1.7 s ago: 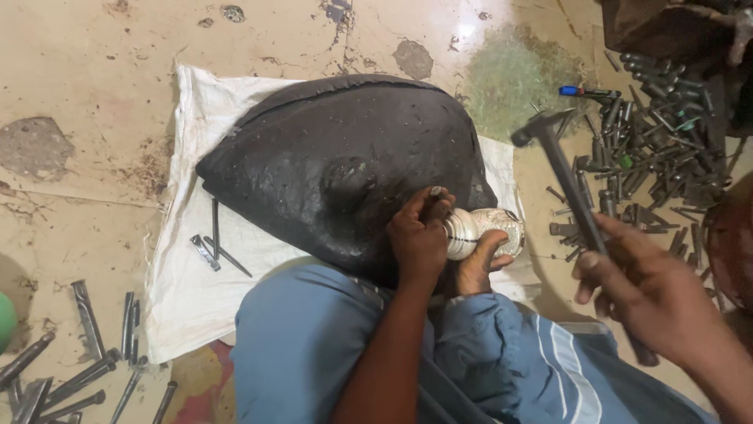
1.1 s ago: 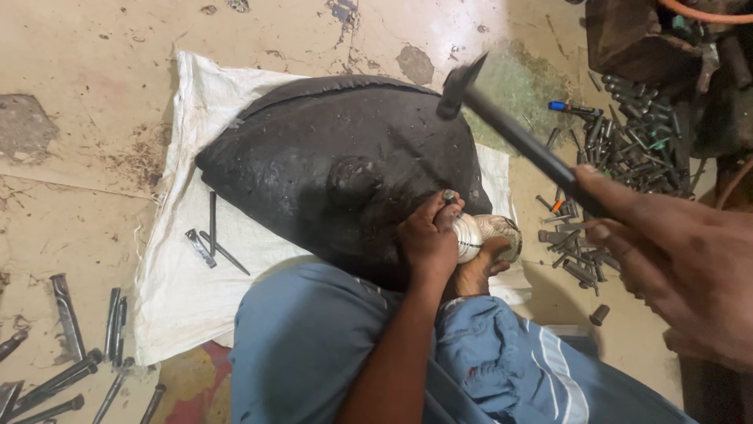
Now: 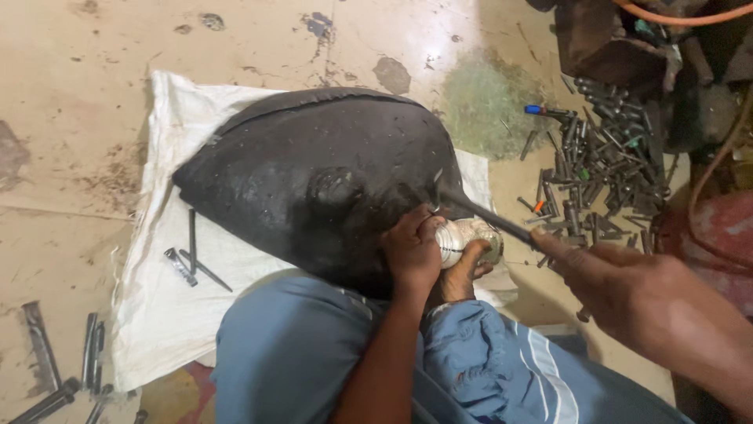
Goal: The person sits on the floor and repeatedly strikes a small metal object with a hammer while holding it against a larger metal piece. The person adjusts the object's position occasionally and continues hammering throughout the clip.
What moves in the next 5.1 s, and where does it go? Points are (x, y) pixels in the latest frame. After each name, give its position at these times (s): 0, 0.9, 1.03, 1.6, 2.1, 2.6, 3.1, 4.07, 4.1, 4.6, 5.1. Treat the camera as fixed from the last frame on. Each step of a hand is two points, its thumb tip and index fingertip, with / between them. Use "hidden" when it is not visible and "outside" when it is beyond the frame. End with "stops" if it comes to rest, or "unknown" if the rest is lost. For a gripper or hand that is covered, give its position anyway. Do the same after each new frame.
dark-handled metal hammer: (497, 221) (493, 239) (527, 224) (525, 236) (490, 248) (481, 258) (599, 230) (481, 167) (489, 159) (508, 189) (558, 131)
small steel punch: (433, 213) (427, 215) (430, 219) (422, 219) (416, 219) (412, 225) (380, 218) (395, 203) (397, 202) (421, 200) (429, 202)
engraved silver vessel: (467, 241) (467, 241) (467, 241) (467, 241) (467, 241) (467, 241) (467, 241) (450, 228) (456, 229) stops
left hand: (441, 212)/(444, 212) (433, 217)/(429, 210) (430, 216)/(431, 209) (420, 215)/(420, 206) (415, 218)/(420, 204) (411, 228)/(423, 215) (385, 220)/(391, 206) (405, 209)/(398, 201) (408, 207)/(401, 198) (424, 204)/(423, 192) (432, 208)/(436, 202)
right hand: (579, 294)/(558, 239) (579, 328)/(552, 259) (587, 317)/(573, 257) (604, 341)/(572, 299) (571, 332)/(559, 280) (563, 347)/(548, 301) (558, 295)/(558, 280) (485, 208)/(484, 199) (493, 208)/(492, 197) (573, 257)/(557, 205) (573, 230)/(568, 203)

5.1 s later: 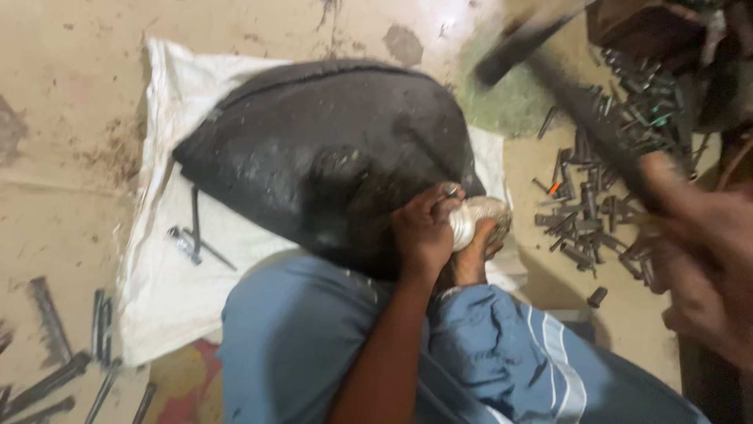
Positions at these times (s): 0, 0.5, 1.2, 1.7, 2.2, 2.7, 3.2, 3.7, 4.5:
dark-handled metal hammer: (594, 127) (520, 201) (568, 211) (527, 232) (520, 247) (518, 274) (557, 222) (494, 177) (534, 207)
small steel punch: (449, 193) (454, 195) (456, 204) (459, 211) (456, 212) (452, 236) (431, 211) (429, 212) (448, 197)
left hand: (452, 199)/(456, 193) (456, 198)/(468, 197) (450, 203)/(459, 194) (463, 208)/(458, 203) (457, 221)/(461, 207) (471, 240)/(470, 222) (438, 212)/(441, 207) (436, 216)/(431, 208) (458, 203)/(455, 190)
right hand: (602, 233)/(597, 203) (597, 287)/(579, 224) (617, 319)/(609, 259) (603, 323)/(595, 271) (599, 343)/(586, 292) (584, 343)/(582, 309) (538, 254)/(540, 229) (478, 214)/(474, 208) (598, 273)/(589, 221)

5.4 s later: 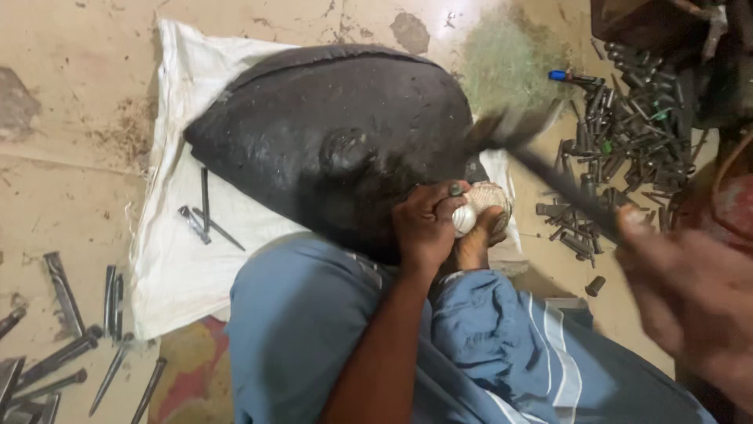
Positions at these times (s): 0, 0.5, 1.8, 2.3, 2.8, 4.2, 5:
dark-handled metal hammer: (565, 188) (536, 206) (652, 210) (522, 181) (499, 154) (562, 23) (515, 165)
small steel punch: (454, 192) (456, 196) (415, 199) (423, 191) (420, 185) (445, 170) (446, 173)
left hand: (460, 193)/(460, 190) (453, 198)/(456, 193) (422, 200)/(425, 189) (432, 194)/(431, 189) (425, 185)/(419, 176) (456, 175)/(449, 169) (457, 179)/(452, 174)
right hand: (622, 276)/(605, 210) (610, 290)/(597, 227) (602, 263)/(612, 243) (499, 197)/(492, 180) (503, 187)/(504, 183) (590, 167)/(577, 124) (598, 211)/(577, 179)

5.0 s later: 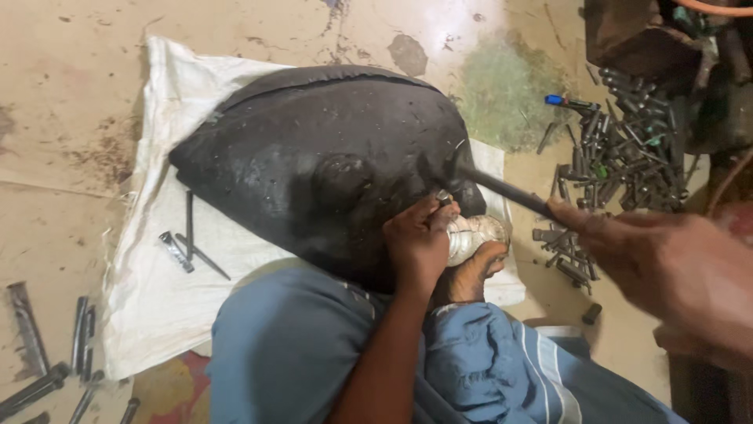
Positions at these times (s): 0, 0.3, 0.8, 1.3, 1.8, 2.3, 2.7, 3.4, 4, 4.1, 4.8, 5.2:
dark-handled metal hammer: (513, 194) (513, 203) (589, 140) (529, 207) (515, 232) (614, 226) (527, 216) (528, 173) (523, 146) (491, 208) (529, 197) (565, 190)
small steel punch: (442, 200) (446, 200) (445, 204) (449, 211) (445, 218) (437, 219) (413, 214) (424, 203) (435, 203) (436, 203) (444, 209) (449, 212)
left hand: (454, 206)/(448, 201) (452, 207)/(451, 199) (451, 208)/(453, 203) (451, 214)/(455, 209) (447, 216)/(451, 219) (439, 219)/(439, 212) (428, 215)/(422, 208) (438, 204)/(431, 196) (444, 209)/(443, 200) (444, 210)/(444, 202) (448, 213)/(449, 206) (450, 215)/(456, 210)
right hand: (597, 246)/(575, 211) (601, 267)/(579, 213) (613, 257)/(602, 245) (602, 297)/(576, 241) (609, 326)/(583, 262) (611, 293)/(624, 258) (507, 234)/(502, 214) (536, 217)/(539, 207) (601, 255)/(586, 235) (580, 264)/(549, 232) (590, 276)/(571, 235) (615, 288)/(614, 228)

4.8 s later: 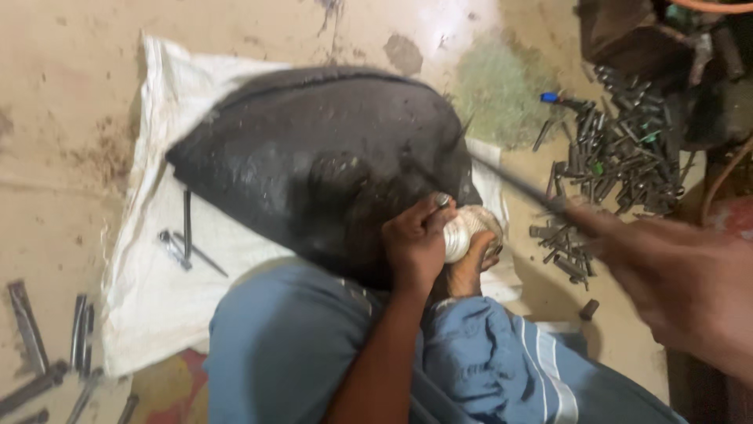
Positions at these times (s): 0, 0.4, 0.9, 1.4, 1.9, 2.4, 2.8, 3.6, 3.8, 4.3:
dark-handled metal hammer: (524, 190) (558, 181) (524, 219) (532, 188) (541, 225) (509, 263) (568, 225) (517, 169) (538, 184) (507, 204)
small steel punch: (441, 204) (446, 207) (443, 211) (442, 211) (446, 222) (442, 230) (415, 221) (424, 203) (435, 206) (442, 205)
left hand: (445, 208)/(446, 201) (447, 210)/(453, 205) (447, 211)/(445, 208) (449, 211)/(447, 205) (451, 222)/(448, 209) (445, 231)/(449, 212) (424, 220)/(427, 211) (436, 207)/(431, 196) (446, 205)/(443, 200) (454, 211)/(449, 203)
right hand: (584, 266)/(565, 227) (609, 277)/(606, 217) (596, 296)/(588, 249) (595, 319)/(576, 257) (611, 328)/(610, 266) (581, 349)/(571, 293) (534, 259)/(530, 244) (517, 218)/(523, 200) (557, 237)/(558, 208) (590, 279)/(565, 229)

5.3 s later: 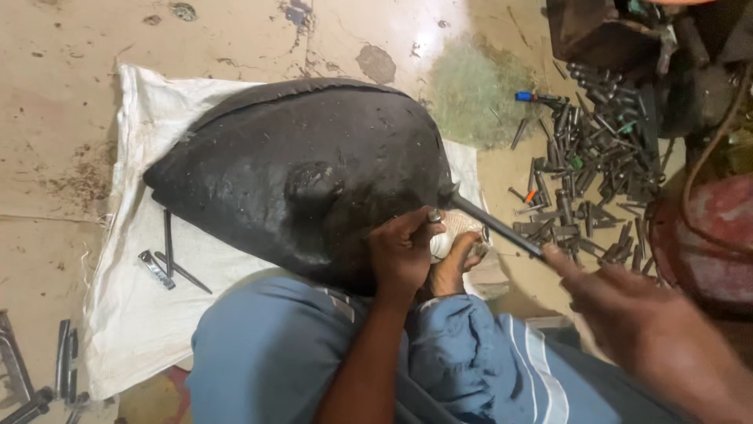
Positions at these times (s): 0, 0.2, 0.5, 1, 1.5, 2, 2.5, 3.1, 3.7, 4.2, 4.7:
dark-handled metal hammer: (499, 228) (519, 229) (517, 244) (557, 237) (646, 172) (501, 233) (506, 221) (487, 173) (522, 129) (479, 165) (526, 155)
small steel punch: (433, 219) (431, 219) (432, 226) (410, 217) (426, 215) (427, 225) (398, 215) (400, 210) (410, 203) (421, 204) (424, 210)
left hand: (439, 223)/(431, 212) (437, 222)/(432, 211) (435, 221)/(433, 207) (421, 216)/(419, 202) (438, 217)/(432, 208) (442, 228)/(439, 218) (415, 215)/(410, 207) (412, 211)/(405, 206) (428, 203)/(420, 204) (431, 209)/(427, 202) (433, 211)/(430, 205)
right hand: (578, 314)/(560, 251) (569, 337)/(550, 271) (570, 346)/(551, 282) (600, 323)/(605, 275) (605, 300)/(617, 245) (566, 308)/(555, 250) (499, 246)/(495, 226) (490, 211)/(490, 205) (587, 203)/(575, 147) (548, 196)/(519, 155) (587, 230)/(573, 190)

